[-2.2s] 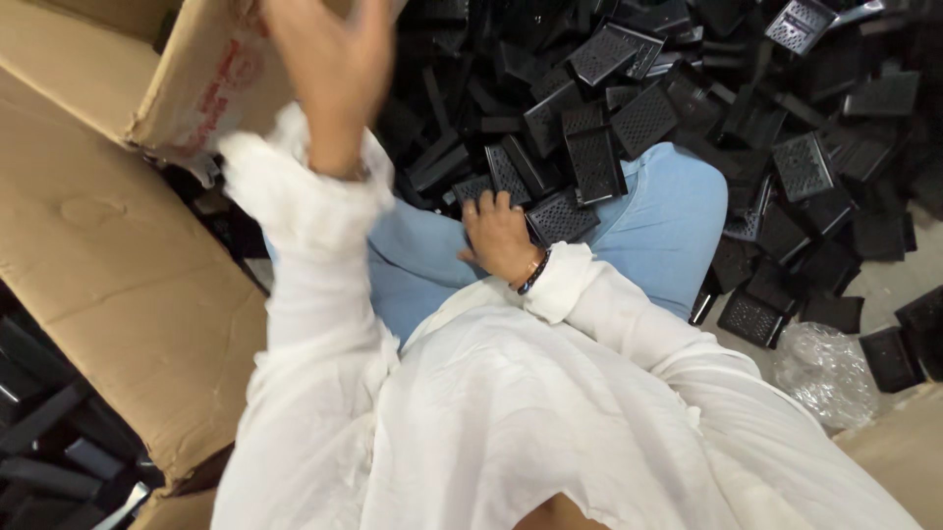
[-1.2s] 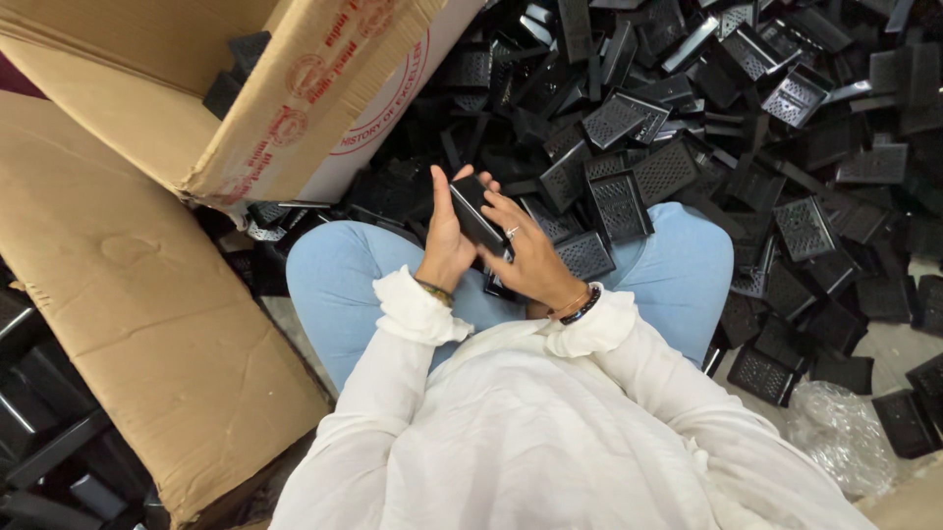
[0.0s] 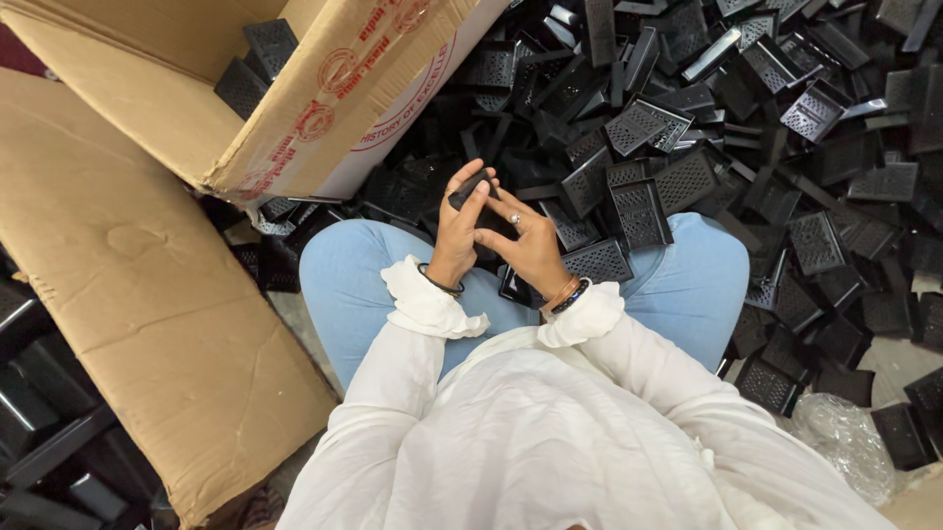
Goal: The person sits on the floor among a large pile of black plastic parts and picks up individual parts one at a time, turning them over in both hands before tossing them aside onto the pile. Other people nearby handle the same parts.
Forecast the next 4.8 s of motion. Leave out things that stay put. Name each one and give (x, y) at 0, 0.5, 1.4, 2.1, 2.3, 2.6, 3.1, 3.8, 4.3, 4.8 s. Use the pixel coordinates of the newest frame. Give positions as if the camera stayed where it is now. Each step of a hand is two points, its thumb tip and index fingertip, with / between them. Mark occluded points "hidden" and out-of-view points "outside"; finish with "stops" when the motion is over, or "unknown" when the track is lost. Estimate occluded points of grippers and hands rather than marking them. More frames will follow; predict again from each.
black perforated plastic case: (480, 202) (497, 186) hidden hidden hidden hidden hidden hidden hidden hidden
black perforated plastic case: hidden hidden (478, 205) (481, 212) (502, 216) (492, 218) (508, 213) (489, 188) hidden hidden
black plastic case half: hidden hidden (572, 130) (540, 203) (528, 206) (524, 208) hidden hidden hidden hidden
black perforated plastic case: hidden hidden hidden (645, 214) (645, 214) (645, 214) (645, 214) (645, 214) (637, 202) (495, 198)
left hand: (476, 183)/(479, 160) (505, 214)/(501, 194) (470, 168)/(466, 149) (462, 173)/(463, 158) (456, 181)/(492, 171) (444, 182)/(484, 169) (467, 191)/(492, 175) (500, 191)/(478, 165) (473, 136)/(442, 107) (485, 199)/(479, 173)
right hand: (481, 231)/(488, 192) (529, 212)/(519, 193) (583, 131)/(587, 104) (539, 202)/(546, 189) (522, 218)/(537, 198) (517, 226)/(525, 190) (500, 244)/(511, 202) (538, 225)/(531, 202) (611, 219)/(622, 214) (512, 258)/(510, 240)

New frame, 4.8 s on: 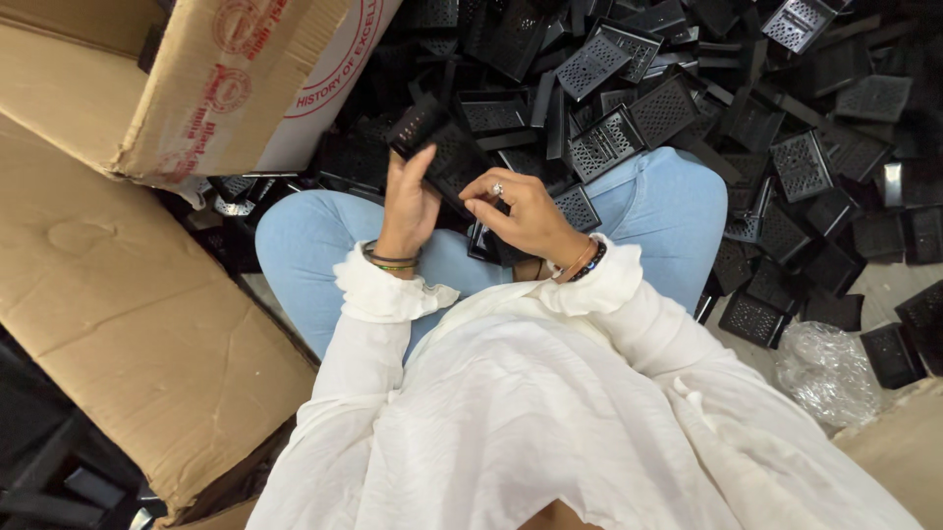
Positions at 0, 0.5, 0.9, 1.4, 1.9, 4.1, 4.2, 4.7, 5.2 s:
black perforated plastic case: (439, 150) (434, 166) (392, 158) (400, 172) (422, 179) hidden hidden hidden hidden
black perforated plastic case: hidden hidden hidden hidden hidden (507, 101) (509, 125) (429, 171) (400, 170)
left hand: (438, 153)/(429, 125) (395, 139)/(422, 117) (364, 134)/(363, 110) (372, 140)/(374, 123) (378, 132)/(407, 132) outside (344, 36)/(319, 7) (415, 146)/(418, 120) (368, 134)/(375, 124)
right hand: (465, 213)/(463, 194) (466, 214)/(467, 201) (496, 204)/(471, 193) (524, 205)/(516, 191) (537, 167)/(535, 137) (488, 120)/(500, 117) (505, 119)/(512, 118) (474, 164)/(473, 146) (473, 67)/(472, 52)

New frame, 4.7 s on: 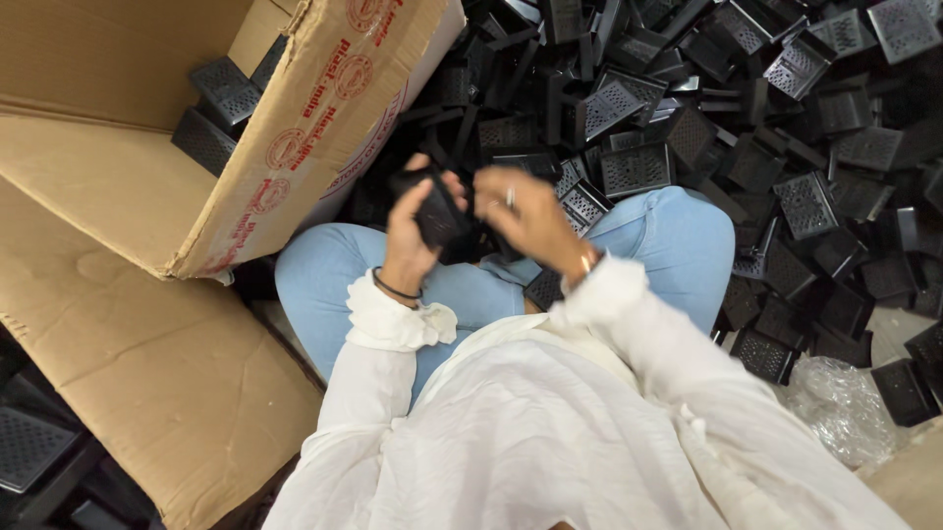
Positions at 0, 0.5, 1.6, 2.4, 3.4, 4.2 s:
black perforated plastic case: (436, 209) (408, 207) (430, 219) (476, 217) hidden hidden
black plastic case half: hidden hidden (557, 174) (485, 217) hidden hidden
black plastic case half: hidden hidden hidden hidden (451, 213) (384, 170)
left hand: (423, 185)/(426, 160) (377, 173)/(384, 164) (375, 180)/(419, 172) (441, 195)/(463, 172) (325, 66)/(244, 49) (395, 149)/(376, 128)
right hand: (480, 206)/(480, 189) (480, 110)/(479, 96) (537, 195)/(568, 163) (469, 242)/(478, 199) (480, 220)/(467, 205) (572, 306)/(543, 267)

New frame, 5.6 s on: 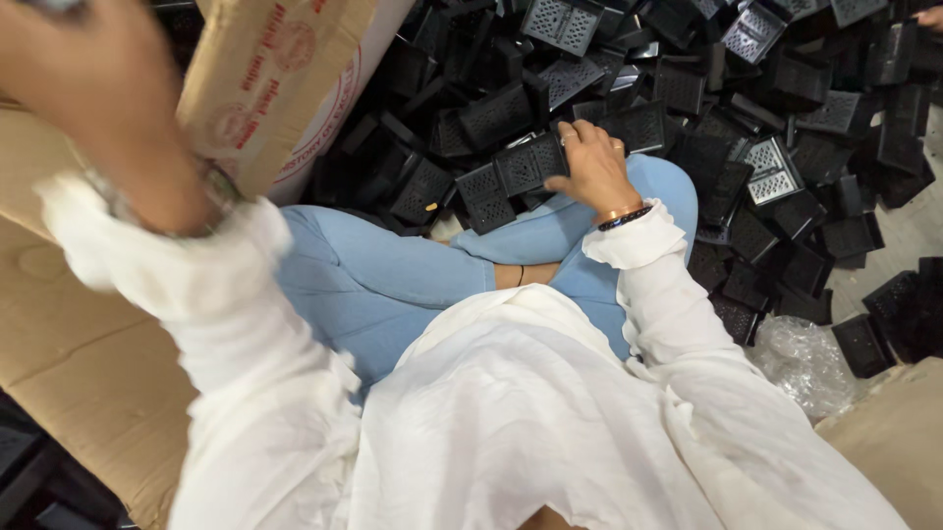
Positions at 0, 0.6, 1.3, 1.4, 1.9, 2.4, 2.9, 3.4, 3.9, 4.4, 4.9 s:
black perforated plastic case: (530, 162) (401, 189) (432, 183) (433, 183) (420, 168) hidden hidden hidden hidden hidden hidden
black plastic case half: hidden (519, 143) (441, 183) (443, 183) hidden hidden hidden hidden hidden hidden hidden
black perforated plastic case: hidden hidden hidden hidden hidden (453, 209) (419, 185) (447, 212) (415, 194) (429, 221) (437, 216)
black plastic case half: hidden hidden hidden hidden hidden hidden hidden (509, 132) (497, 64) hidden hidden
black plastic case half: hidden hidden hidden hidden hidden hidden hidden hidden hidden (478, 170) (439, 183)
right hand: (555, 183)/(564, 124) (525, 174)/(521, 114) (427, 204)/(435, 157) (424, 206)/(433, 158) (463, 171)/(451, 159) (475, 218)/(473, 213) (463, 225)/(459, 199) (520, 148)/(519, 129) (512, 92)/(534, 66) (482, 167)/(481, 151) (439, 209)/(441, 154)

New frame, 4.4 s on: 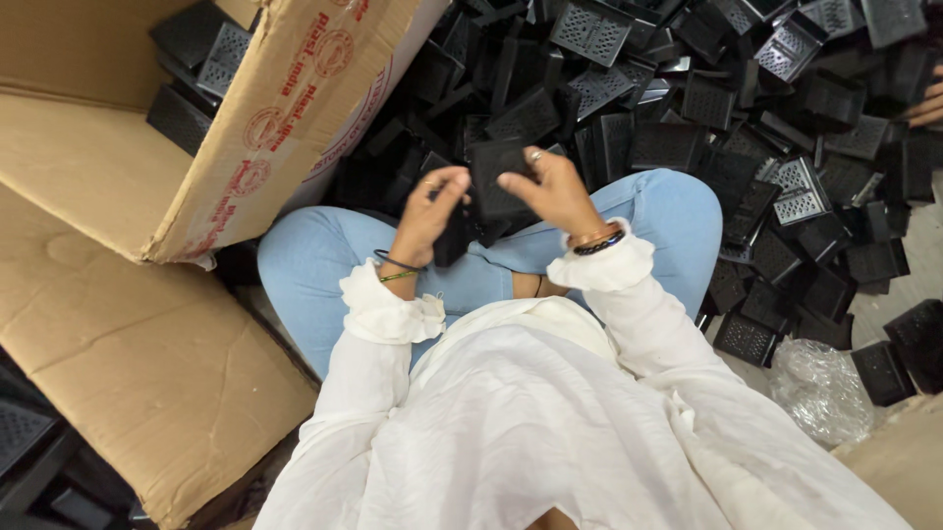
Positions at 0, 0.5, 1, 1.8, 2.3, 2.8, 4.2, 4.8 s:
black perforated plastic case: (449, 228) (458, 224) (446, 199) (450, 196) (265, 36) hidden hidden hidden
black plastic case half: (502, 180) (462, 191) (479, 202) hidden hidden hidden hidden hidden
black perforated plastic case: hidden (554, 177) (554, 177) (554, 177) (552, 178) (556, 163) (424, 194) (459, 217)
black plastic case half: hidden hidden hidden hidden hidden hidden (553, 176) (457, 166)
left hand: (461, 184)/(465, 176) (436, 175)/(464, 170) (390, 162)/(443, 146) (419, 163)/(442, 142) (336, 13)/(272, 52) (460, 177)/(429, 142) (414, 172)/(409, 149) (456, 169)/(460, 168)
right hand: (506, 177)/(506, 161) (463, 218)/(468, 164) (473, 226)/(478, 191) (485, 204)/(471, 189) (552, 162)/(570, 138) (542, 176)/(553, 162) (520, 182)/(518, 176) (453, 202)/(474, 149)

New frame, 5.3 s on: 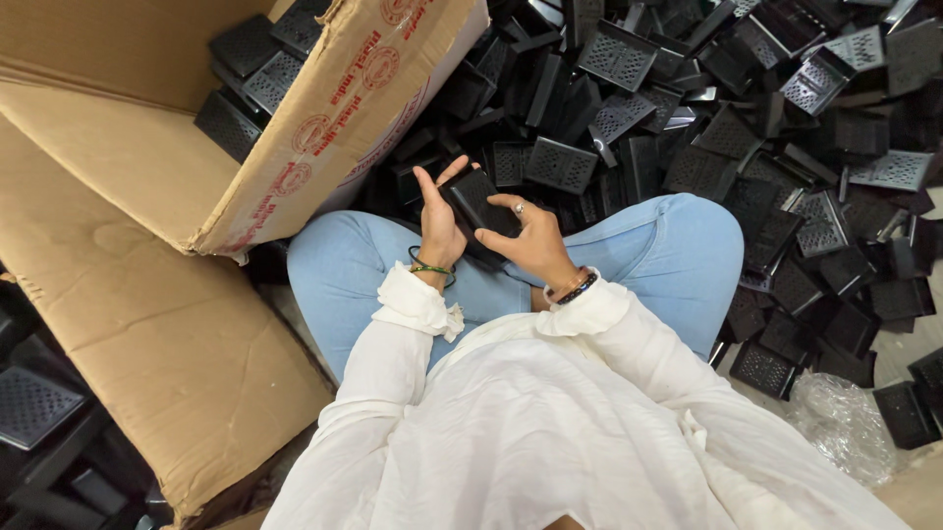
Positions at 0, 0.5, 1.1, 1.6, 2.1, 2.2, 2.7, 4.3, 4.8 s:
black perforated plastic case: (477, 211) (481, 208) (485, 180) hidden hidden hidden hidden hidden hidden
black perforated plastic case: (560, 165) (560, 165) (560, 165) (546, 166) (492, 190) (473, 185) (446, 190) (507, 172) hidden
black plastic case half: hidden hidden hidden (524, 222) (524, 222) (524, 222) (498, 226) hidden hidden
left hand: (413, 169)/(464, 157) (447, 173)/(470, 158) (494, 205)/(490, 186) outside (506, 188)/(467, 148) (465, 171)/(439, 139) (427, 159)/(435, 138) (507, 201)/(498, 183) unknown
right hand: (481, 235)/(489, 199) (472, 238)/(483, 201) (515, 207)/(507, 194) (553, 188)/(562, 145) (528, 210)/(528, 188) (567, 187)/(567, 174) (505, 244)/(516, 210) (525, 212)/(524, 179) (593, 180)/(600, 165)

